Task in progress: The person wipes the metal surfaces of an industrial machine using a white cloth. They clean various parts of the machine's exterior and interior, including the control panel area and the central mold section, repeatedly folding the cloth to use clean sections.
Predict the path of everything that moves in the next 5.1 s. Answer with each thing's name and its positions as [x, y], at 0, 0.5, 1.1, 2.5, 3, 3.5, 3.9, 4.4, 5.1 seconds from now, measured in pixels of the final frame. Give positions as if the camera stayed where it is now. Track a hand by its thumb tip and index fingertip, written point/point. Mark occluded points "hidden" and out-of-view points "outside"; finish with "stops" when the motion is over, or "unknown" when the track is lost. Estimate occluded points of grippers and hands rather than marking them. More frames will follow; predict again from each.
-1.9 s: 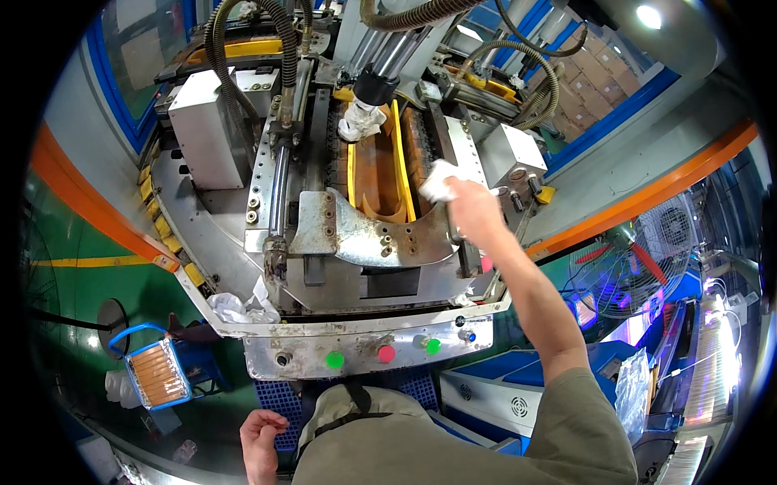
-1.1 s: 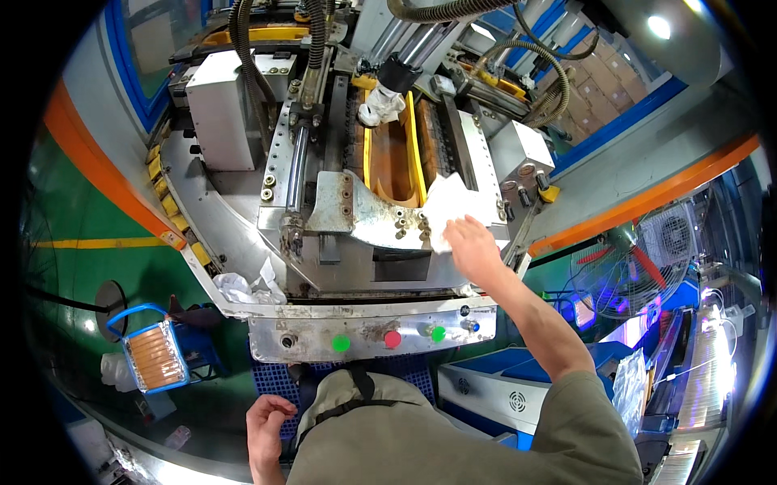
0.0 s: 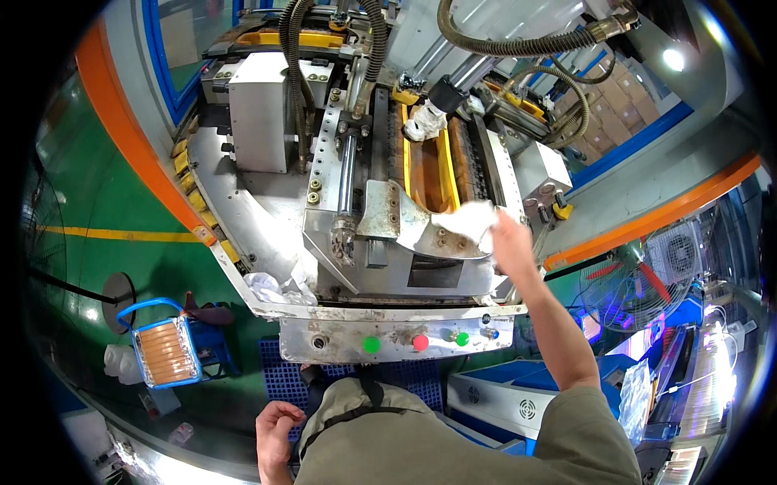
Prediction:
white wiping cloth: [470, 223] [424, 227] [424, 221] [386, 252] [485, 312] [501, 283] [506, 288] [509, 275] [519, 309]
left hand: [291, 420]/[296, 411] [282, 424]/[285, 416] [298, 422]/[300, 415] [258, 431]/[262, 423] [241, 419]/[246, 413] [294, 419]/[295, 414] [357, 416]/[354, 411] [347, 413]/[350, 407] [324, 391]/[335, 383]
right hand: [491, 227]/[484, 218] [429, 261]/[416, 253] [442, 246]/[430, 241] [398, 276]/[381, 263] [508, 315]/[507, 302] [491, 296]/[495, 284] [497, 303]/[500, 296] [491, 294]/[495, 286] [522, 323]/[525, 316]

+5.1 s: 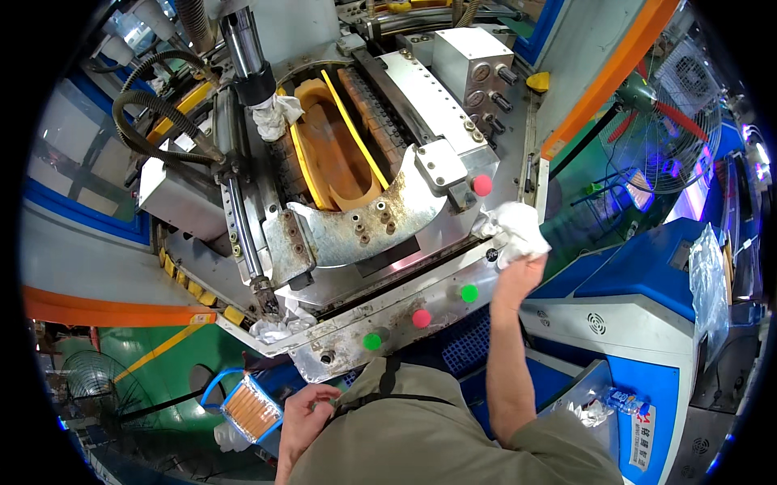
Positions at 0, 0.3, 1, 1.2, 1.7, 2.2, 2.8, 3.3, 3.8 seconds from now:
white wiping cloth: [514, 232] [449, 268] [460, 227] [453, 230] [469, 279] [521, 310] [458, 236] [435, 244] [422, 262]
left hand: [328, 406]/[336, 395] [319, 413]/[326, 402] [334, 404]/[342, 389] [325, 409]/[333, 393] [321, 403]/[333, 390] [327, 407]/[339, 395] [326, 418]/[336, 404] [317, 425]/[330, 410] [302, 426]/[311, 411]
right hand: [524, 245]/[526, 235] [457, 280]/[455, 263] [460, 203]/[449, 188] [456, 209]/[445, 192] [489, 264]/[475, 255] [526, 298]/[526, 299] [471, 232]/[463, 220] [438, 222]/[428, 205] [423, 257]/[431, 240]

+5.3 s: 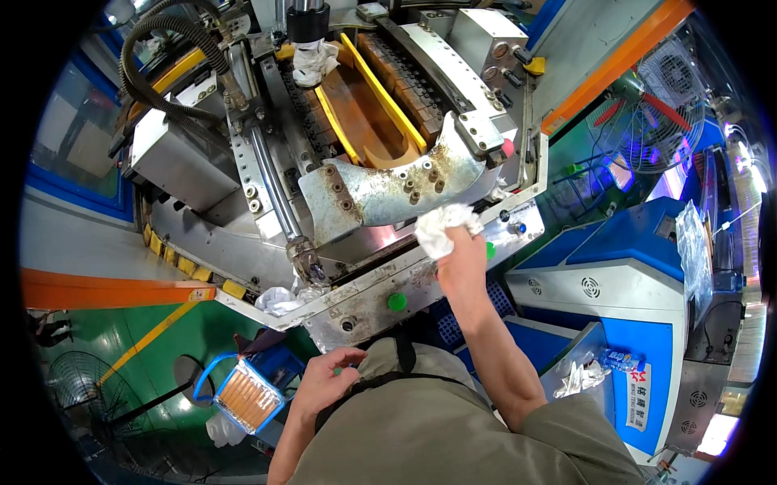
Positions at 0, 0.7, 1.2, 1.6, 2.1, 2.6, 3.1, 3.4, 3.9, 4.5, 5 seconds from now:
white wiping cloth: [443, 228] [404, 240] [392, 234] [398, 238] [400, 237] [393, 231] [426, 244] [412, 247] [394, 226] [475, 202] [465, 213]
left hand: [350, 374]/[363, 357] [344, 387]/[353, 368] [323, 399]/[332, 380] [320, 398]/[327, 381] [322, 400]/[329, 382] [319, 396]/[326, 378] [305, 404]/[314, 388] [298, 405]/[307, 389] [301, 407]/[312, 390] [328, 401]/[338, 382] [321, 409]/[336, 389]
right hand: [453, 225]/[452, 210] [409, 235]/[406, 217] [400, 220]/[395, 208] [407, 223]/[395, 210] [416, 223]/[407, 208] [409, 206]/[398, 193] [433, 243]/[426, 222] [425, 246]/[414, 225] [410, 202]/[400, 188] [489, 188]/[476, 173] [472, 210]/[468, 190]

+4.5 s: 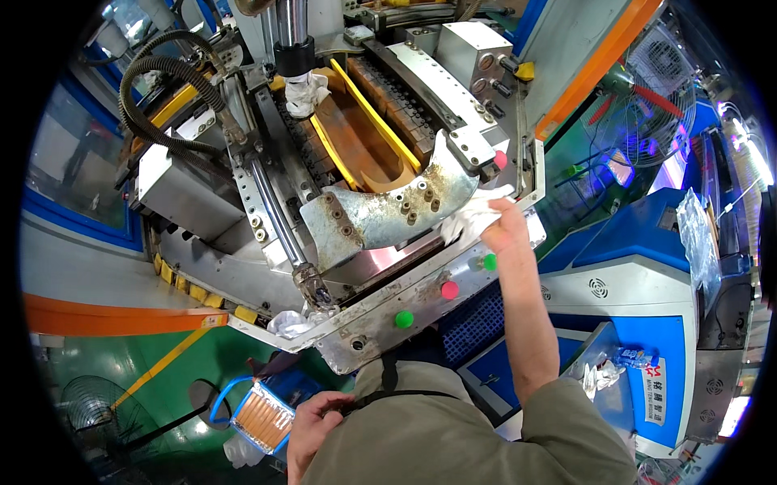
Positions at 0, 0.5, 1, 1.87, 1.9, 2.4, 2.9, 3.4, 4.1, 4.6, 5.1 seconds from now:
white wiping cloth: [474, 216] [464, 228] [453, 238] [393, 254] [386, 259] [352, 309] [430, 244] [369, 303] [320, 270] [248, 248] [261, 306]
left hand: [341, 416]/[350, 398] [335, 424]/[349, 405] [319, 428]/[329, 411] [307, 430]/[314, 416] [307, 431]/[314, 416] [296, 440]/[303, 424] [292, 440]/[300, 425] [296, 438]/[305, 422] [302, 448]/[307, 433] [298, 450]/[305, 441] [304, 450]/[312, 440]
right hand: [486, 201]/[472, 188] [470, 224]/[466, 204] [431, 262]/[433, 247] [366, 287]/[366, 285] [358, 295]/[358, 291] [377, 301]/[372, 289] [430, 255]/[437, 246] [388, 308]/[383, 296] [334, 292]/[327, 274] [253, 261]/[243, 247] [269, 308]/[269, 301]

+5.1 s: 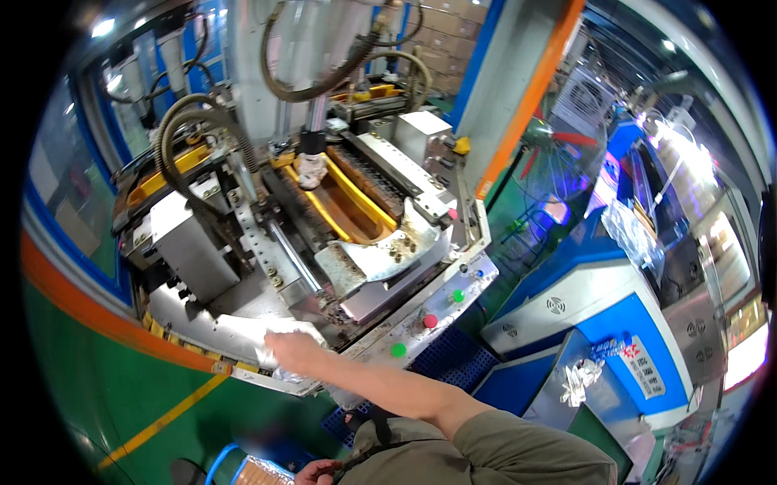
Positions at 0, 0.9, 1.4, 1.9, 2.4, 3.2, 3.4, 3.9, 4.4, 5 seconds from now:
white wiping cloth: [272, 348] [543, 355] [576, 387] [593, 395] [611, 392] [600, 405] [589, 414] [585, 424] [602, 407] [611, 392]
left hand: [334, 474]/[339, 464] [585, 404]/[583, 368] unknown
right hand: [281, 349]/[279, 344] [555, 354]/[548, 346] [587, 388]/[582, 380] [602, 400]/[603, 393] [602, 406]/[604, 397] [595, 414]/[597, 407] [592, 421]/[592, 414] [590, 433]/[588, 425] [608, 415]/[605, 407] [605, 402]/[608, 395]

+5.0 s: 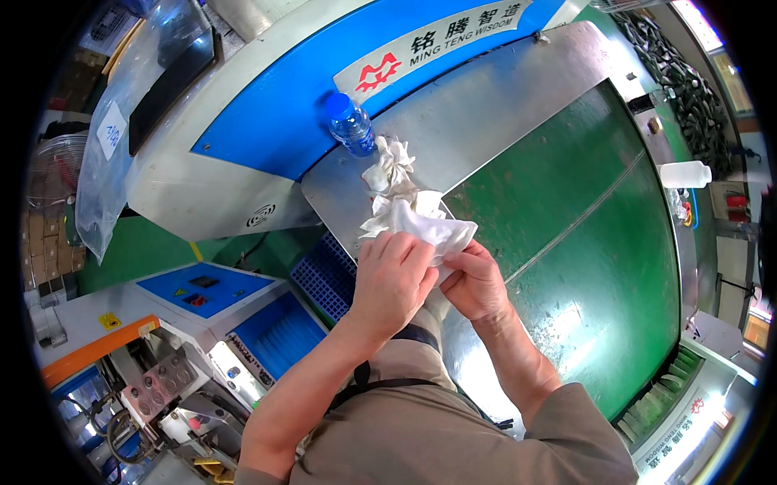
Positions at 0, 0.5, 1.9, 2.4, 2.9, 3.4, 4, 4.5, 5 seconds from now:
white wiping cloth: [431, 233] [444, 255] [407, 254] [304, 326] [278, 383] [270, 395] [330, 337] [400, 232] [413, 215]
left hand: [429, 271]/[430, 258] [401, 226]/[398, 229] [364, 294]/[360, 262] [263, 330]/[311, 300] [234, 388]/[283, 345] [232, 399]/[258, 360] [331, 343]/[338, 308] [355, 338]/[367, 315] [327, 353]/[335, 335]
right hand: [449, 254]/[438, 229] [468, 260]/[459, 236] [424, 280]/[416, 276] [328, 368]/[310, 364] [324, 406]/[303, 410] [306, 376]/[306, 359] [338, 352]/[334, 336] [414, 239]/[405, 236] [414, 230]/[411, 211]

